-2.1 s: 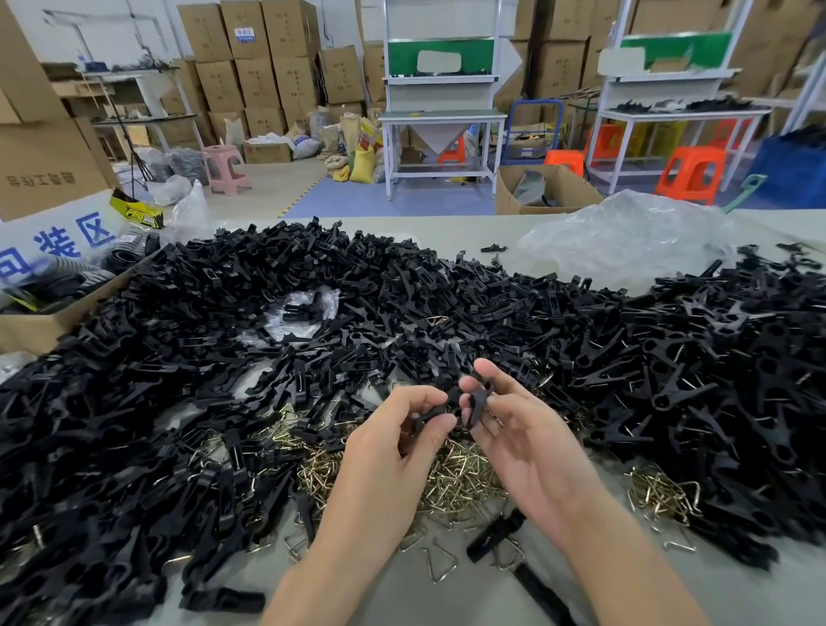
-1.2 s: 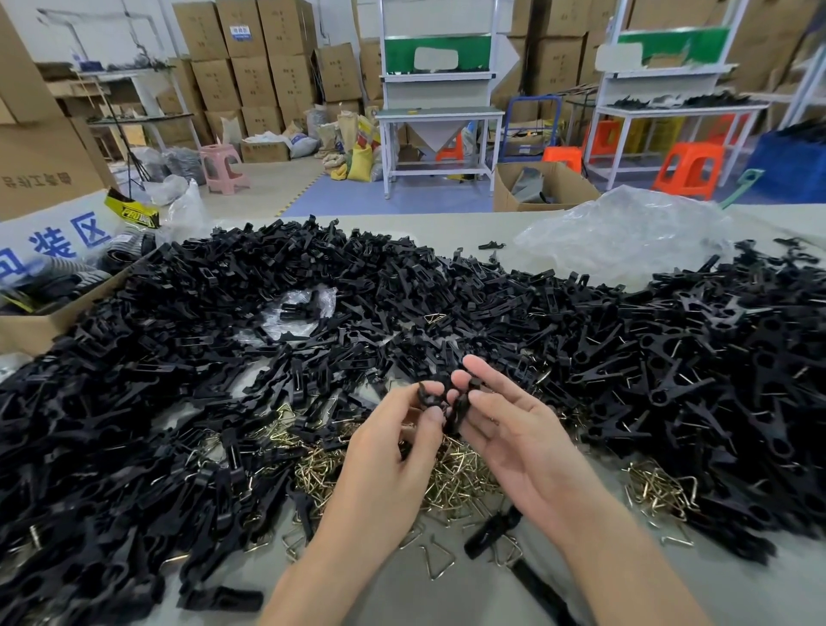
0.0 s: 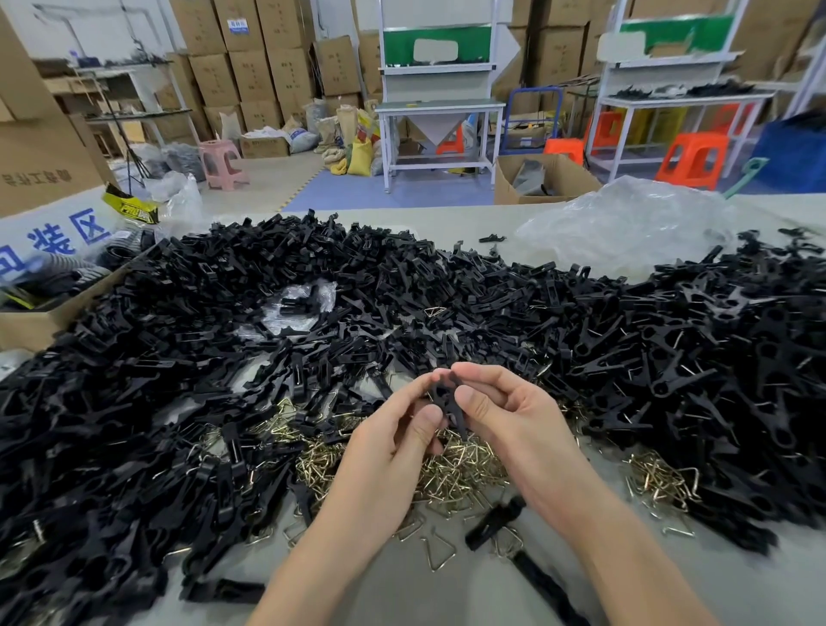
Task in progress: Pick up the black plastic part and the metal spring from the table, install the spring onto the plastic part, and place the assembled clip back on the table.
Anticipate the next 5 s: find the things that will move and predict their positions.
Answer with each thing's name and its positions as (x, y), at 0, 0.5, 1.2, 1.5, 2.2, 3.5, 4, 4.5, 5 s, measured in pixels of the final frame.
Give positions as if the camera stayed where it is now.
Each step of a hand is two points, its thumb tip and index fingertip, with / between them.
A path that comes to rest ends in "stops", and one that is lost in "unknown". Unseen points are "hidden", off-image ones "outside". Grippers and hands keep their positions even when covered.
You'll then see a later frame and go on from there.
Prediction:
black plastic clip half: (436, 399) (439, 399) (435, 414) (439, 423) (430, 397) (445, 393) (446, 391) (450, 397) (455, 401)
black plastic clip half: (452, 404) (456, 405) (456, 411) (453, 419) (437, 412) (449, 409) (450, 406) (452, 413) (458, 419)
brass wire spring: hidden hidden hidden hidden hidden (473, 391) (472, 391) (468, 406) (473, 416)
left hand: (436, 411)/(443, 370) (431, 408)/(444, 378) (451, 421)/(443, 371) (452, 423)/(446, 393) (429, 422)/(429, 393) (442, 426)/(442, 392) (441, 419)/(437, 388) (447, 430)/(444, 398) (456, 421)/(453, 392)
right hand: (453, 387)/(449, 362) (462, 389)/(448, 362) (455, 387)/(435, 378) (451, 391)/(429, 389) (465, 388)/(451, 371) (482, 385)/(472, 375) (473, 386)/(469, 384) (468, 403)/(461, 403) (476, 406)/(424, 397)

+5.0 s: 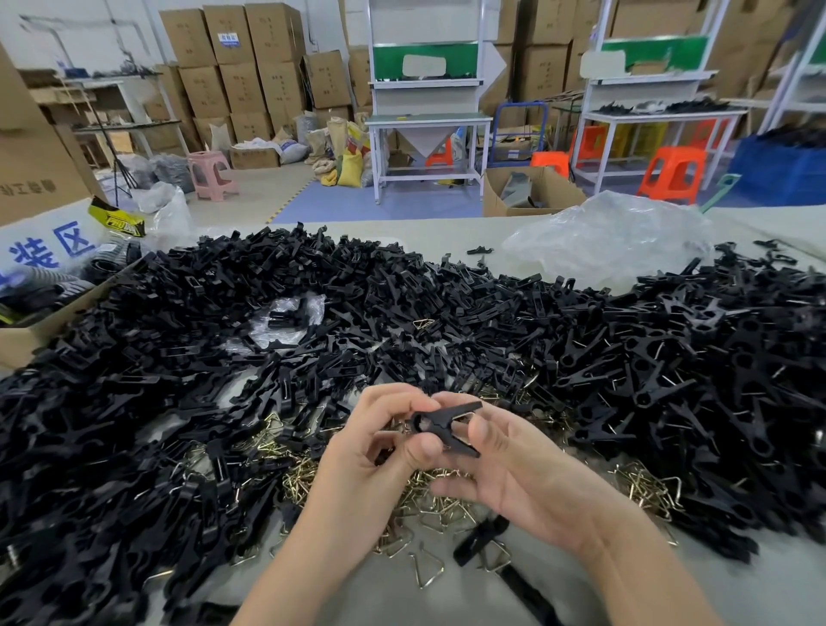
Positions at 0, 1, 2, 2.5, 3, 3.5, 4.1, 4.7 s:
black plastic clip half: (441, 416) (434, 431) (417, 436) (394, 436) (374, 443) (354, 434) (379, 450) (374, 452)
black plastic clip half: (444, 434) (443, 431) (426, 436) (404, 433) (381, 446) (360, 435) (387, 449) (384, 448)
left hand: (442, 435)/(439, 406) (438, 432)/(451, 405) (446, 454)/(445, 415) (429, 456)/(418, 413) (402, 436)/(391, 437) (389, 399)/(388, 432) (425, 425)/(411, 447) (432, 428)/(423, 437)
right hand: (461, 421)/(411, 411) (428, 440)/(421, 409) (432, 428)/(408, 398) (408, 449)/(402, 416) (389, 462)/(391, 419) (394, 450)/(381, 417) (392, 449)/(361, 433) (398, 460)/(364, 449)

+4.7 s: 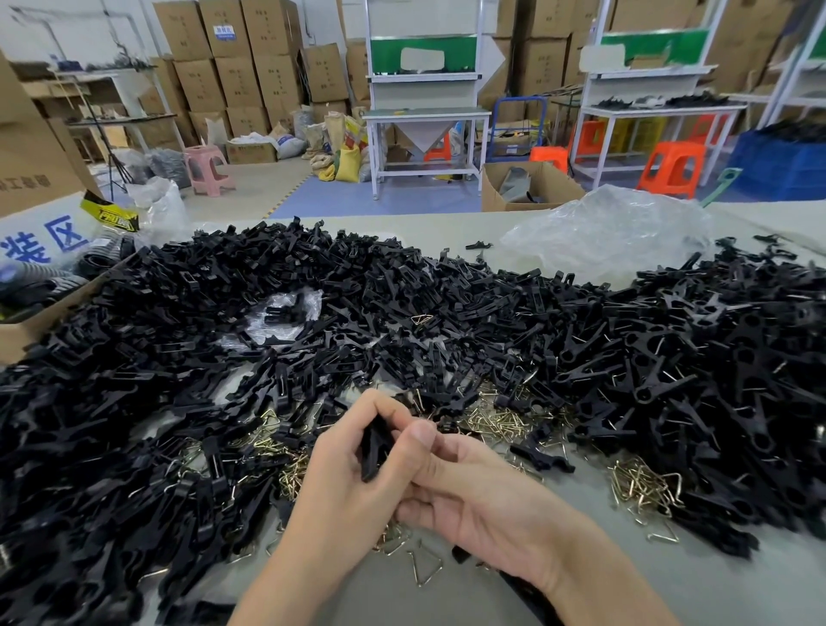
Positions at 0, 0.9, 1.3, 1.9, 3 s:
black plastic clip half: (370, 448) (378, 454) (355, 435) (382, 449) (390, 463)
black plastic clip half: (381, 444) (387, 451) (361, 435) (389, 447) (399, 463)
left hand: (429, 424)/(421, 432) (435, 437)/(422, 435) (398, 408)/(397, 437) (435, 431)/(423, 458) (441, 450)/(427, 471)
right hand: (395, 457)/(361, 445) (402, 441)/(364, 442) (435, 394)/(402, 389) (372, 459)/(364, 429) (363, 514)/(362, 423)

